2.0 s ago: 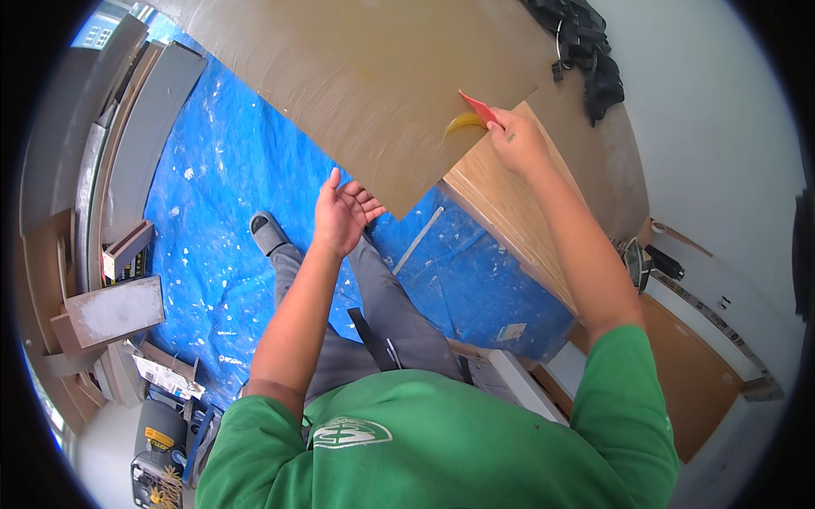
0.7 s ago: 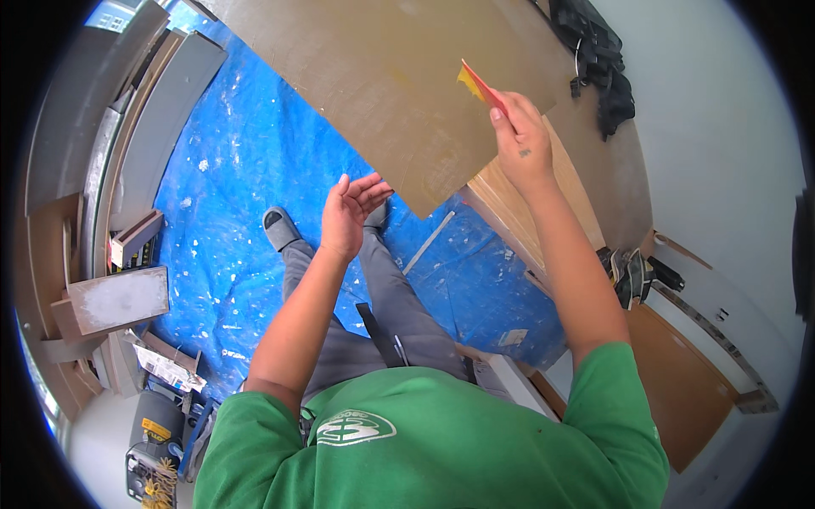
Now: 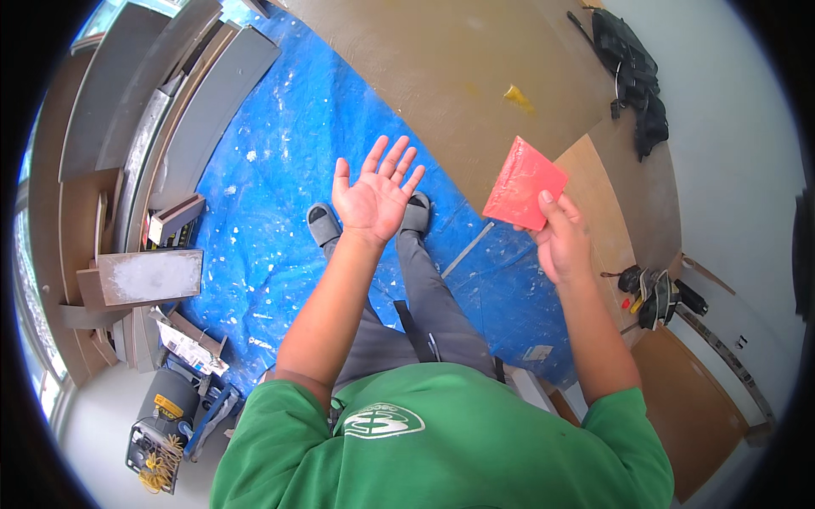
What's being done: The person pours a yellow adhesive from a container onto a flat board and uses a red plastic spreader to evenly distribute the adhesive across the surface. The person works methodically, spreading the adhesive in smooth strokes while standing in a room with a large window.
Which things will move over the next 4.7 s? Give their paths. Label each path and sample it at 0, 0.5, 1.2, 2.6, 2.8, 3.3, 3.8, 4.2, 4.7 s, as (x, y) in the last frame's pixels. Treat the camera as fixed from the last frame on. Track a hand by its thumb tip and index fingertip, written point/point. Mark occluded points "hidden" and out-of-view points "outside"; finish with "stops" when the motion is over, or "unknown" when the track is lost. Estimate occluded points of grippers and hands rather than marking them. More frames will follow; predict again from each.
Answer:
red plastic spreader: (523, 185) (434, 196) (546, 294) (527, 241) (507, 239) (500, 245) (509, 238) (504, 225) (480, 154)
left hand: (345, 158)/(391, 137) (310, 158)/(360, 129) (376, 118)/(408, 97) (229, 230)/(241, 226) (247, 134)/(261, 126) (323, 75)/(329, 77) (314, 71)/(342, 77) (315, 58)/(339, 75) (313, 58)/(339, 77)
right hand: (543, 193)/(526, 188) (457, 198)/(440, 196) (556, 292)/(550, 289) (528, 248)/(523, 241) (510, 244)/(502, 240) (500, 251)/(492, 246) (505, 242)/(500, 239) (499, 227)/(494, 226) (482, 167)/(477, 171)

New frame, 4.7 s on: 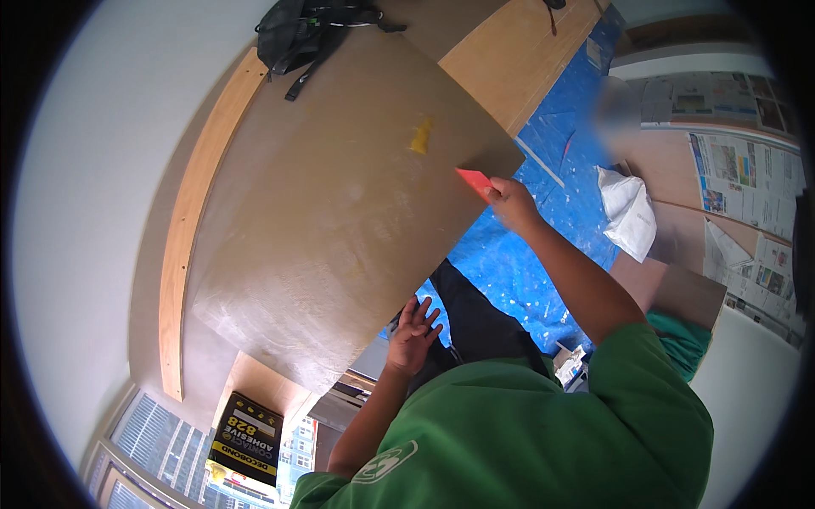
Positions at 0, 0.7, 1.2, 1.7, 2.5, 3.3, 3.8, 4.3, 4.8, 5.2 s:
red plastic spreader: (476, 182) (421, 149) (334, 216) (420, 108) (473, 81) (447, 62) (438, 66) (433, 54) (426, 48) (428, 43)
left hand: (421, 329)/(416, 296) (416, 333)/(412, 301) (420, 333)/(415, 300) (398, 355)/(393, 328) (380, 370)/(376, 358) stops
right hand: (491, 184)/(491, 185) (439, 161)/(440, 161) (350, 237)/(351, 234) (427, 113)/(422, 114) (473, 82)/(477, 89) (452, 64)/(453, 64) (443, 71)/(447, 73) (436, 61)/(442, 65) (429, 44)/(435, 45) (434, 48)/(440, 50)

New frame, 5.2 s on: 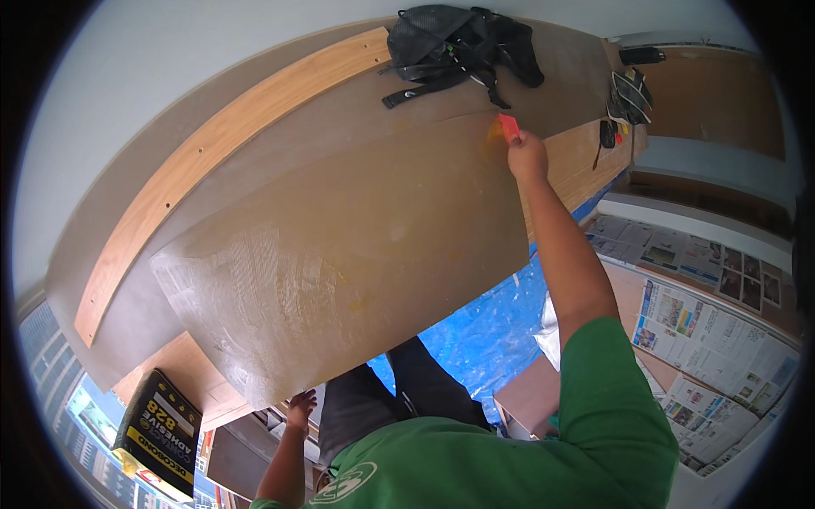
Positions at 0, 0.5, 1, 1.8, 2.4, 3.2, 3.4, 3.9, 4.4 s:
red plastic spreader: (509, 129) (509, 131) (506, 123) (466, 134) (398, 159) (516, 171) (498, 167) (425, 157) (441, 140)
left hand: (310, 400)/(308, 388) (312, 397)/(317, 388) (312, 399)/(315, 390) (314, 394)/(318, 388) (316, 394)/(320, 387) (285, 404)/(282, 394) (265, 423)/(253, 412) (280, 422)/(268, 414) (289, 426)/(281, 418)
right hand: (513, 136)/(514, 140) (513, 140)/(515, 144) (509, 131)/(509, 133) (475, 145)/(474, 141) (419, 167)/(415, 163) (514, 180)/(510, 181) (498, 178)/(495, 178) (431, 169)/(433, 171) (448, 152)/(449, 153)

